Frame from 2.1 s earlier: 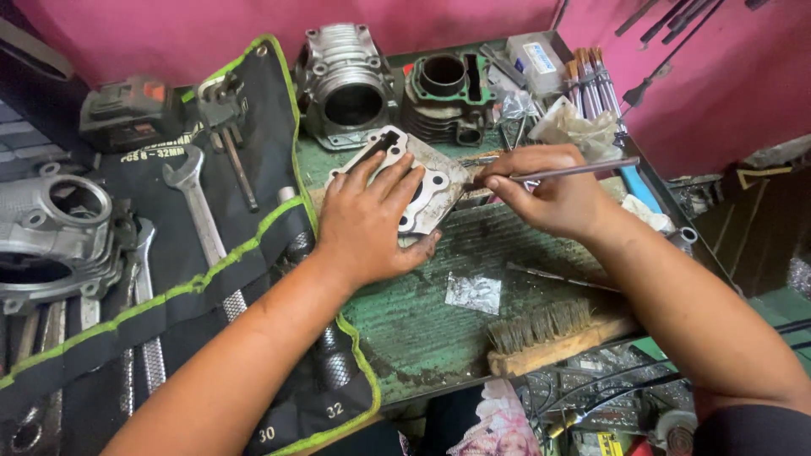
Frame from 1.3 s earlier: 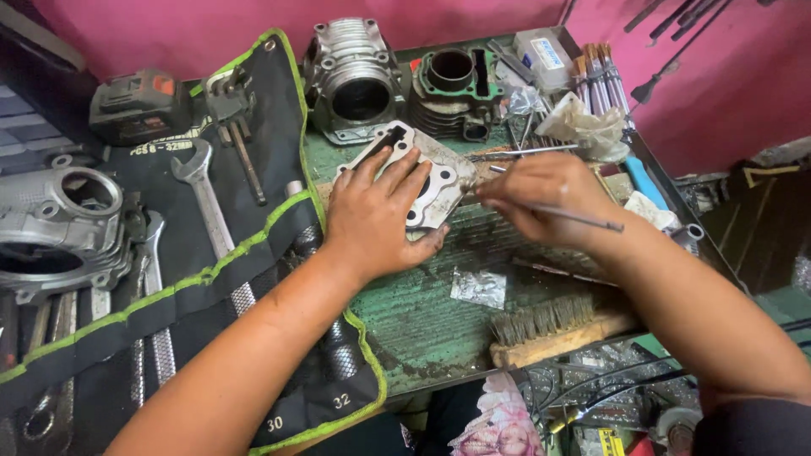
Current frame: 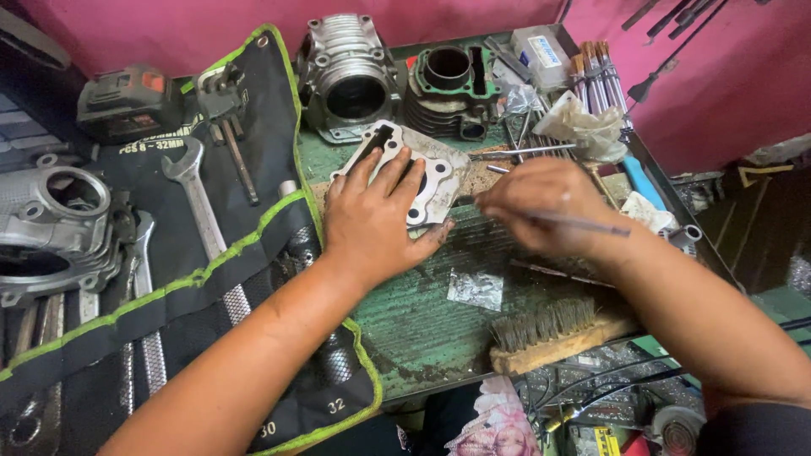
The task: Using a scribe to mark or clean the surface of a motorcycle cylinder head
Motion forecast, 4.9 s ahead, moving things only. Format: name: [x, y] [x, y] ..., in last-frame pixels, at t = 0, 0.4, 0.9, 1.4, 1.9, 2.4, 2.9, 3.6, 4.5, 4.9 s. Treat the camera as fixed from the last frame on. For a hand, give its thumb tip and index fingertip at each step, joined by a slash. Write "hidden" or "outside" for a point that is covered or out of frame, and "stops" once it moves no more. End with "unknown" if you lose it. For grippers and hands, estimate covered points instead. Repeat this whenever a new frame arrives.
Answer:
thin brush with lilac handle: [545, 217] [546, 211] [552, 171] [553, 168] [557, 165] [553, 164] [553, 163] [558, 144] stops
right hand: [483, 211]/[487, 218] [477, 212]/[471, 217] [494, 172]/[491, 181] [492, 174]/[490, 183] [495, 172]/[495, 179] [497, 169]/[495, 174] [493, 172]/[491, 176] [493, 155]/[493, 155] [488, 159]/[490, 160] [496, 151]/[495, 156]

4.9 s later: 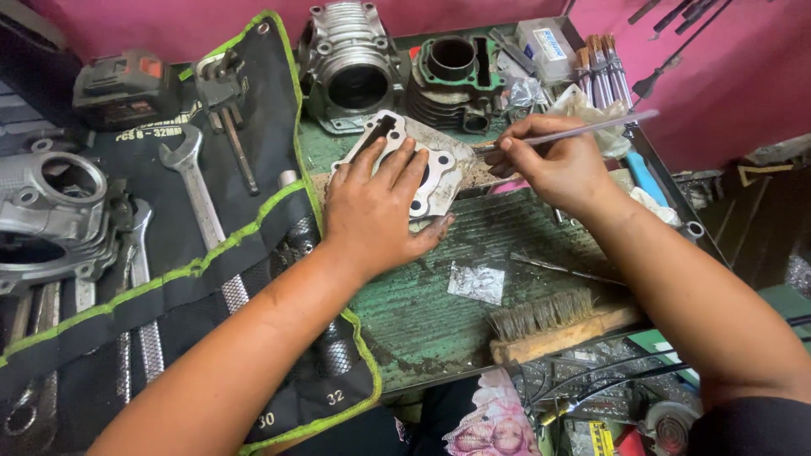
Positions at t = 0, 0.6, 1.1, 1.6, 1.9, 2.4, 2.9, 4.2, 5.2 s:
silver engine cylinder block: [408, 165] [406, 165] [406, 171] [408, 173] [413, 170] [411, 172] [401, 180] stops
thin brush with lilac handle: [566, 134] [556, 151] [525, 224] [521, 222] [549, 192] [546, 199] [538, 210] [518, 229] [519, 212]
left hand: [448, 221]/[425, 152] [452, 223]/[422, 151] [403, 197]/[397, 164] [385, 234]/[395, 188] [423, 233]/[399, 184] [412, 213]/[399, 148] [408, 195]/[390, 144] [407, 191]/[397, 140] [409, 188]/[397, 139]
right hand: [500, 143]/[499, 148] [496, 156]/[493, 152] [463, 220]/[456, 220] [461, 214]/[456, 211] [485, 177]/[485, 168] [484, 188]/[480, 177] [479, 201]/[470, 193] [450, 222]/[440, 221] [457, 207]/[450, 208]

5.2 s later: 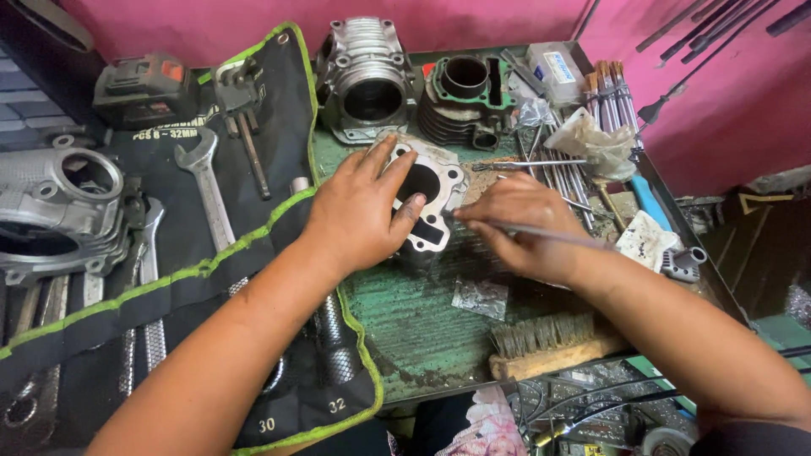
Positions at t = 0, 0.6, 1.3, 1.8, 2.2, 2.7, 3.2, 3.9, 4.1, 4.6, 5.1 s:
thin brush with lilac handle: [530, 231] [545, 187] [545, 191] [541, 186] [540, 182] [541, 189] [543, 189] [550, 183] [551, 184] [547, 201] [547, 182]
left hand: [422, 201]/[413, 153] [422, 202]/[410, 152] [428, 208]/[411, 153] [449, 240]/[416, 152] [451, 259]/[414, 152] [449, 259]/[413, 153] [449, 257]/[413, 153] [448, 256]/[414, 153] [448, 256]/[413, 152] [449, 255]/[413, 151] [465, 247]/[405, 150]
right hand: [470, 222]/[462, 222] [483, 185]/[486, 208] [474, 189]/[482, 209] [478, 193]/[478, 217] [476, 191]/[482, 218] [480, 200]/[481, 227] [479, 198]/[485, 220] [487, 179]/[487, 204] [489, 179]/[495, 209] [487, 187]/[496, 213] [490, 167]/[499, 200]

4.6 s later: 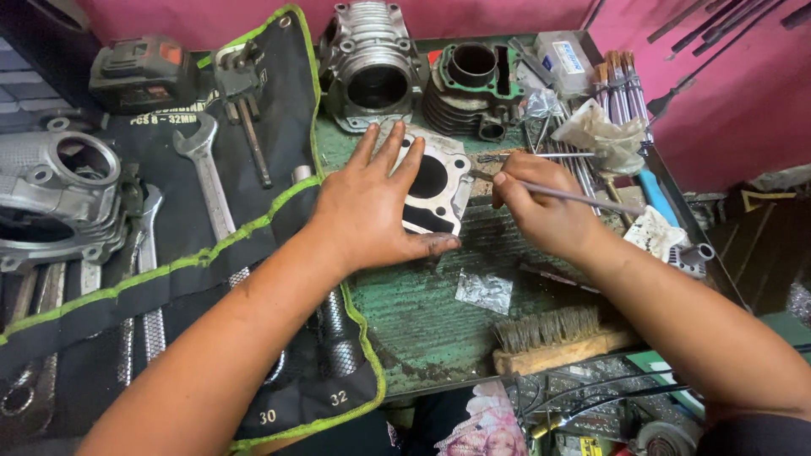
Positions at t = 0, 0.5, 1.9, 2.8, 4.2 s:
thin brush with lilac handle: [556, 194] [557, 174] [545, 193] [553, 174] [550, 202]
left hand: [454, 248]/[419, 140] [471, 240]/[410, 139] [470, 239]/[410, 143] [437, 233]/[414, 144] [431, 252]/[413, 142]
right hand: [495, 179]/[502, 205] [498, 158]/[506, 192] [492, 171]/[513, 197] [491, 163]/[492, 173] [494, 183]/[488, 170]

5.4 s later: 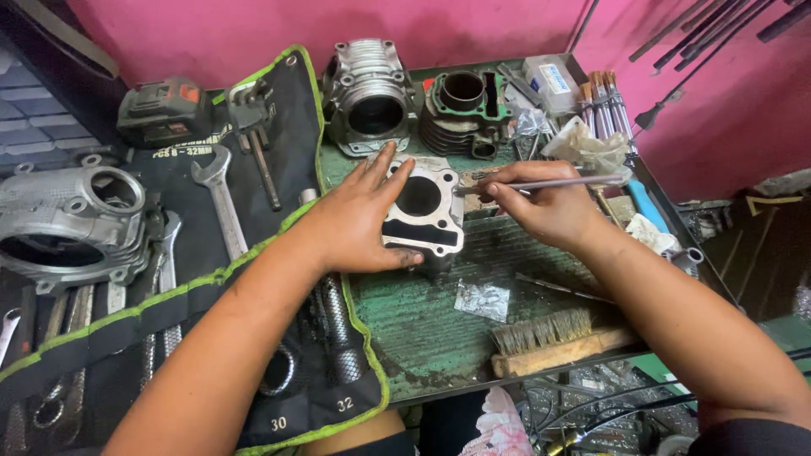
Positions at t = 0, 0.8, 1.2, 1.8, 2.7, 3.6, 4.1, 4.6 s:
thin brush with lilac handle: [541, 185] [535, 200] [532, 227] [527, 231] [525, 237] [525, 225] [533, 219] [533, 210]
right hand: [489, 188]/[485, 187] [487, 196]/[478, 196] [485, 214]/[479, 205] [482, 217]/[475, 205] [480, 224]/[478, 209] [480, 215]/[473, 205] [491, 209]/[484, 199] [487, 199]/[478, 188]

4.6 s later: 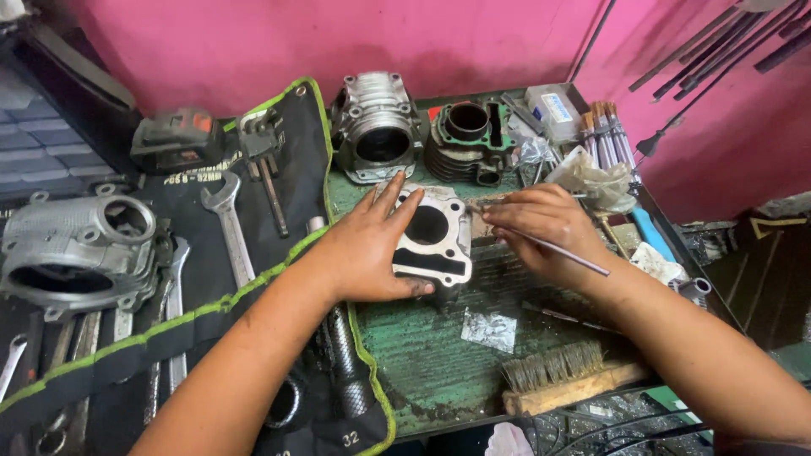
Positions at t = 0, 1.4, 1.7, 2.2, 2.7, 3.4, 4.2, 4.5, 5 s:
thin brush with lilac handle: [540, 242] [539, 249] [530, 264] [528, 267] [532, 263] [536, 250] [547, 241] [547, 232] [554, 227]
right hand: [494, 230]/[485, 219] [490, 239]/[480, 226] [485, 253]/[472, 244] [477, 261]/[464, 249] [478, 260]/[464, 252] [490, 248]/[477, 238] [500, 246]/[487, 241] [500, 235]/[490, 235] [499, 241]/[489, 247]

